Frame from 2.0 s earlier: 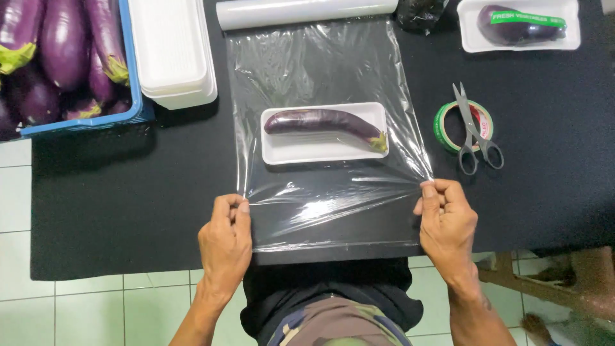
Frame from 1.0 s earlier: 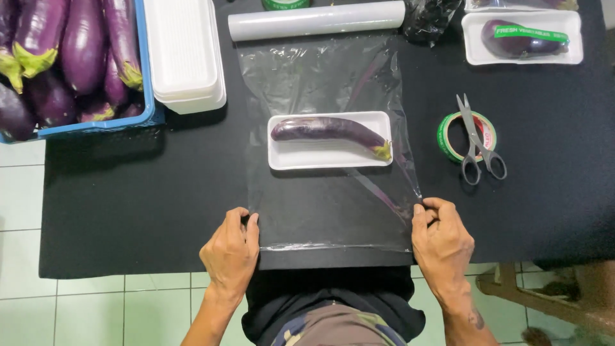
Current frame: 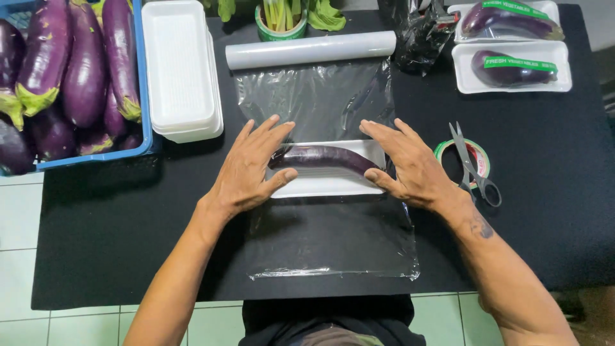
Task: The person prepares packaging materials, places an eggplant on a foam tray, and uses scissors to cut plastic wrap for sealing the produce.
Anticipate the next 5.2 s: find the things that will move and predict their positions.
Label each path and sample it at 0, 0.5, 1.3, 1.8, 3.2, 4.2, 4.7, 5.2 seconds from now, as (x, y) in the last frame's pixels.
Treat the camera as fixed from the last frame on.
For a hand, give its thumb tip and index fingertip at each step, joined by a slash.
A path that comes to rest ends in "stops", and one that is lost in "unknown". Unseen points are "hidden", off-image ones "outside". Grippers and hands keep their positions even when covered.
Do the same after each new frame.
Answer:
white foam tray with eggplant: (327, 169) (327, 169) (327, 169) (329, 170) (331, 118) (327, 176) stops
sheet of clear plastic wrap: (327, 178) (324, 178) (324, 178) (326, 174) (319, 98) (321, 140) stops
left hand: (300, 174)/(293, 126) (294, 184)/(281, 129) (295, 246)/(272, 186) (298, 206)/(293, 145) (262, 127)/(273, 83) (296, 210)/(292, 180) (254, 213)/(258, 218) (260, 197)/(268, 203)
right hand: (362, 174)/(361, 125) (371, 179)/(374, 128) (388, 160)/(392, 114) (356, 204)/(359, 152) (378, 132)/(368, 100) (392, 181)/(371, 160) (407, 185)/(404, 193) (391, 189)/(385, 198)

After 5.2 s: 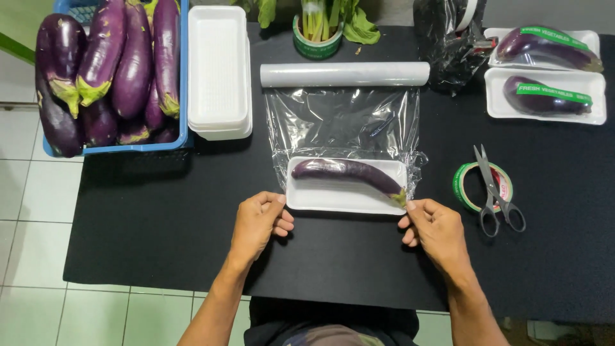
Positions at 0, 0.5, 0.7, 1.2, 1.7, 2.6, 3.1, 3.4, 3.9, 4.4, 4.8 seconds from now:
black-handled scissors: (493, 192) (493, 192) (493, 192) (493, 192) (493, 195) (465, 139) (477, 139) (475, 141) (488, 141) (492, 145) (469, 142)
left hand: (283, 197)/(288, 204) (290, 203)/(292, 211) (293, 204)/(292, 216) (292, 212)/(291, 223) (342, 132)/(351, 121) (361, 79)/(378, 64) (360, 72)/(386, 51) (403, 102)/(430, 110) (409, 108)/(403, 117) (409, 129)/(408, 122) (425, 124)/(427, 128)
right hand: (410, 203)/(403, 210) (405, 206)/(403, 211) (406, 206)/(403, 216) (406, 215)/(403, 227) (494, 225)/(510, 201) (484, 154)/(475, 131) (492, 158)/(482, 131) (492, 159)/(480, 134) (510, 162)/(495, 136) (512, 163)/(489, 157) (491, 158)/(465, 148)

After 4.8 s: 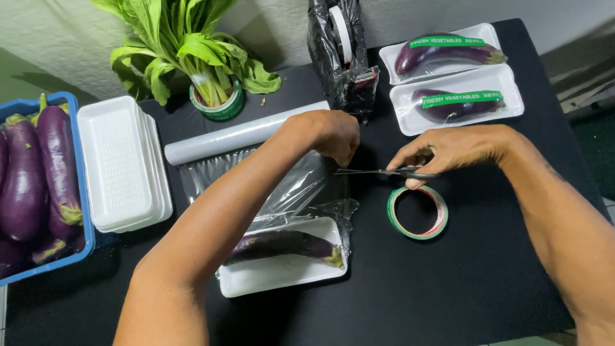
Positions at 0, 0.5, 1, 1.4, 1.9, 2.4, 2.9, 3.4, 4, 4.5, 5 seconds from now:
black-handled scissors: (386, 172) (375, 170) (365, 172) (356, 172) (346, 176) (336, 175) (318, 179) (310, 179) (293, 182) (273, 186) (260, 188)
left hand: (342, 161)/(348, 163) (342, 162)/(348, 165) (347, 164)/(351, 165) (345, 167)/(349, 167) (331, 143)/(340, 149) (301, 161)/(330, 163) (308, 160)/(331, 164) (286, 152)/(315, 150) (268, 161)/(294, 161) (268, 162)/(287, 163) (247, 163)/(259, 164)
right hand: (407, 187)/(387, 177) (398, 183)/(375, 173) (388, 184)/(370, 176) (375, 186)/(359, 178) (365, 190)/(351, 182) (351, 189)/(340, 182) (334, 194)/(325, 186) (329, 192)/(319, 184) (310, 196)/(301, 188) (287, 199)/(282, 192) (267, 203)/(266, 195)

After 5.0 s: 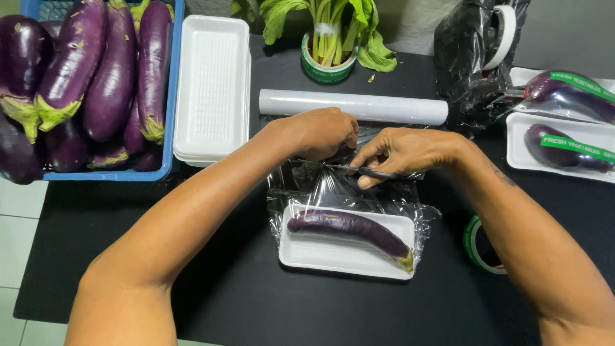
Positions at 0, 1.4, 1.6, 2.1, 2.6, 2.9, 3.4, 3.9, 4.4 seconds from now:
black-handled scissors: (356, 170) (309, 170) (305, 170) (300, 170) (318, 172) (328, 185) (363, 199) (311, 181) (285, 172)
left hand: (342, 139)/(350, 144) (346, 125)/(369, 140) (350, 126)/(370, 136) (350, 129)/(371, 130) (348, 127)/(373, 135) (350, 127)/(369, 125) (297, 231)/(294, 202) (278, 171)/(276, 172) (273, 176)/(277, 179)
right hand: (362, 188)/(352, 178) (313, 188)/(313, 173) (308, 182)/(311, 173) (301, 184)/(308, 175) (326, 190)/(320, 175) (335, 212)/(331, 185) (378, 218)/(363, 204) (318, 196)/(314, 183) (295, 189)/(295, 176)

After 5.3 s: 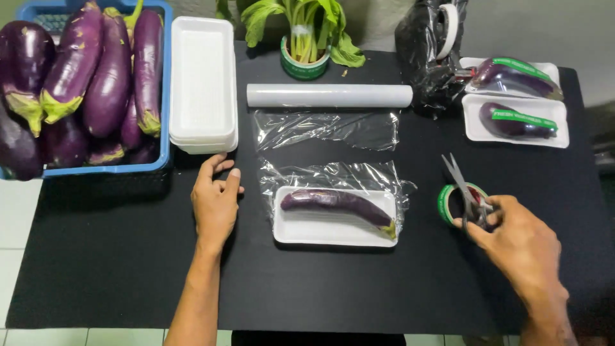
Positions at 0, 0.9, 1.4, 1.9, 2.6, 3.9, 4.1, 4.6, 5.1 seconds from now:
left hand: (234, 171)/(226, 156) (261, 180)/(252, 162) (254, 167)/(253, 151) (268, 104)/(278, 97) (277, 90)/(289, 73) (288, 135)/(276, 112) (277, 123)/(275, 113) (265, 117)/(274, 110) (262, 126)/(267, 118)
right hand: (459, 223)/(485, 209) (468, 225)/(473, 201) (451, 183)/(459, 175) (385, 107)/(380, 101) (387, 113)/(389, 104) (396, 116)/(398, 117) (398, 115)/(399, 115) (400, 108)/(402, 109) (405, 132)/(410, 133)

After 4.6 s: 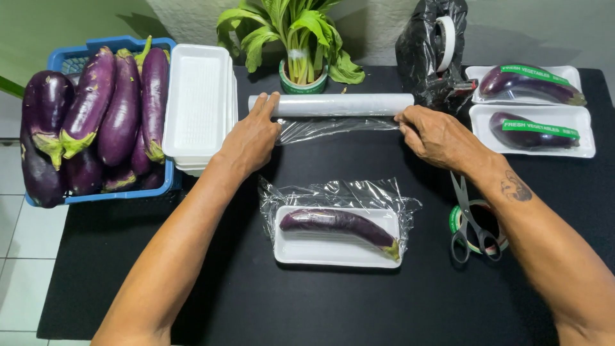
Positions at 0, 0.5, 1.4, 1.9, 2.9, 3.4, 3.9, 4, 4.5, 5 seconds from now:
sheet of clear plastic wrap: (338, 204) (338, 204) (338, 204) (338, 204) (338, 204) (339, 202) (341, 213) (340, 222) (341, 276) (343, 276)
left hand: (267, 139)/(275, 131) (263, 148)/(268, 140) (275, 101)/(279, 99) (272, 105)/(280, 94) (287, 143)/(289, 136) (271, 180)/(271, 164) (267, 195)/(275, 182) (258, 214)/(273, 203) (259, 334)/(270, 332) (255, 339)/outside
right hand: (399, 125)/(402, 126) (407, 148)/(412, 149) (386, 106)/(377, 90) (396, 109)/(393, 101) (394, 159)/(395, 158) (389, 185)/(388, 175) (423, 208)/(417, 196) (438, 240)/(431, 221) outside/(413, 338) (309, 234)/(302, 222)

